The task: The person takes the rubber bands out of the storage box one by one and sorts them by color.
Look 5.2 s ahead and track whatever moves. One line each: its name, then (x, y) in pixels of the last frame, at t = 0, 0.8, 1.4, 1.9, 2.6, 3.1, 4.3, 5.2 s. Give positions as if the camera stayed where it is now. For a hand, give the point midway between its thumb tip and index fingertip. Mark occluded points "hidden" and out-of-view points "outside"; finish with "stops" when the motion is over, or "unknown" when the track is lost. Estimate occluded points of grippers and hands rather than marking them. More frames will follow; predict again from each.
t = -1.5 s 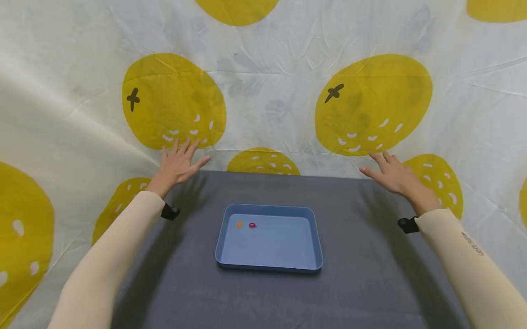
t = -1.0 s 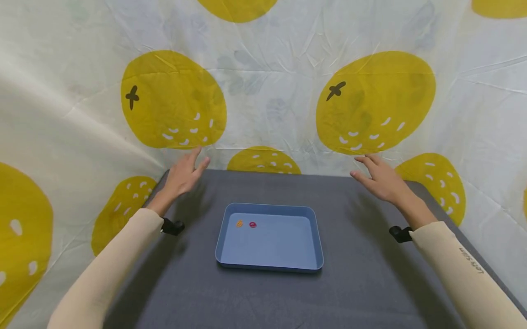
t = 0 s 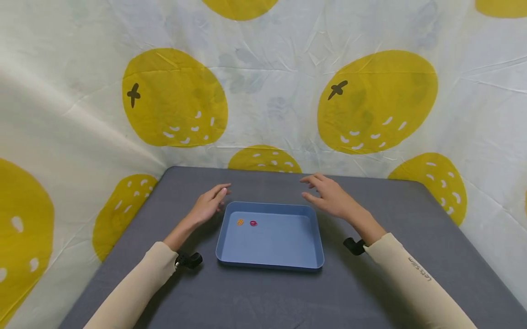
orange rubber band: hidden hidden hidden hidden hidden hidden (246, 217) (297, 204)
left hand: (233, 188) (244, 199) stops
right hand: (306, 190) (275, 201) (257, 207) (247, 213) (244, 216) (244, 218) (251, 216) (302, 204)

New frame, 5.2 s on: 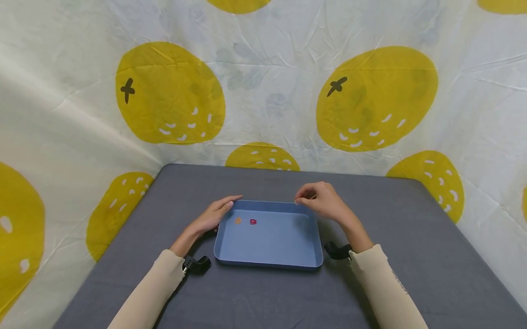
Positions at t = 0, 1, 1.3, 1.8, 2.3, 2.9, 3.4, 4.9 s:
orange rubber band: (296, 203) (337, 217) stops
right hand: (301, 203) (345, 216) (346, 218) (345, 219) (343, 219) (342, 219) (343, 217) (330, 207)

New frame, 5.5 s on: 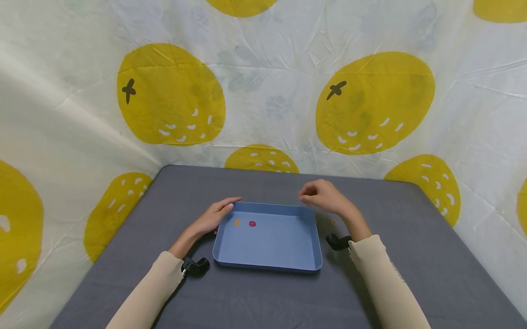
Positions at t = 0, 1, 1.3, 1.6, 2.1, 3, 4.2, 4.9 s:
orange rubber band: hidden hidden hidden hidden hidden (238, 223) (249, 216) (270, 210)
right hand: (305, 200) (256, 210) (249, 215) (242, 218) (239, 221) (241, 220) (253, 213) (276, 209)

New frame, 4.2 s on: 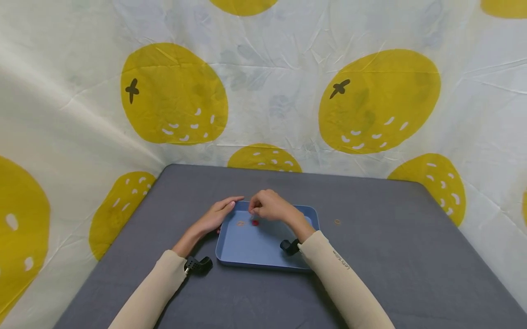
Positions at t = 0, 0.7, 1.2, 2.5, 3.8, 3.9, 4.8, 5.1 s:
orange rubber band: (251, 216) (273, 209) (293, 210) (334, 210) (348, 221) stops
right hand: (255, 213) (278, 208) (299, 208) (342, 209) (355, 221) stops

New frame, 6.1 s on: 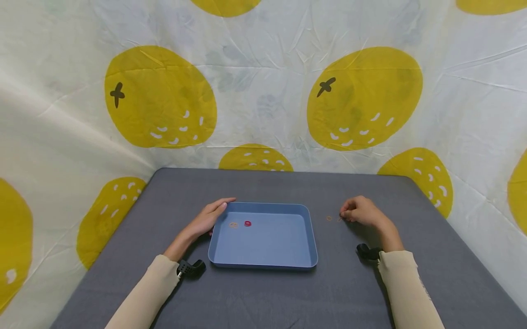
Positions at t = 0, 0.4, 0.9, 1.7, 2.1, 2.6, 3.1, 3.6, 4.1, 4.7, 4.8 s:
right hand: (347, 216) (345, 210) (333, 206) (295, 201) (275, 202) (255, 208) (242, 217) (238, 225) stops

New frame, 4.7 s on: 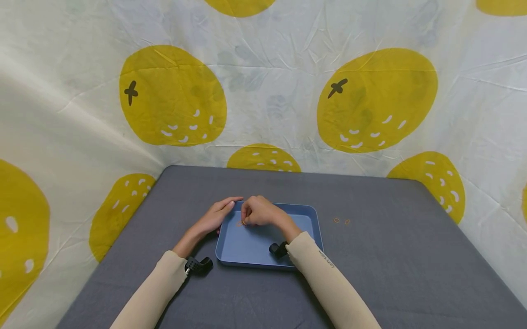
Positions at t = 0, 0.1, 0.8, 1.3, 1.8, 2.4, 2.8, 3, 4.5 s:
orange rubber band: (243, 224) (244, 223) (250, 215) (263, 210) (283, 206) (313, 208) (327, 210) (336, 211) (358, 222)
right hand: (248, 223) (248, 223) (255, 214) (268, 210) (290, 205) (320, 208) (336, 209) (343, 211) (363, 222)

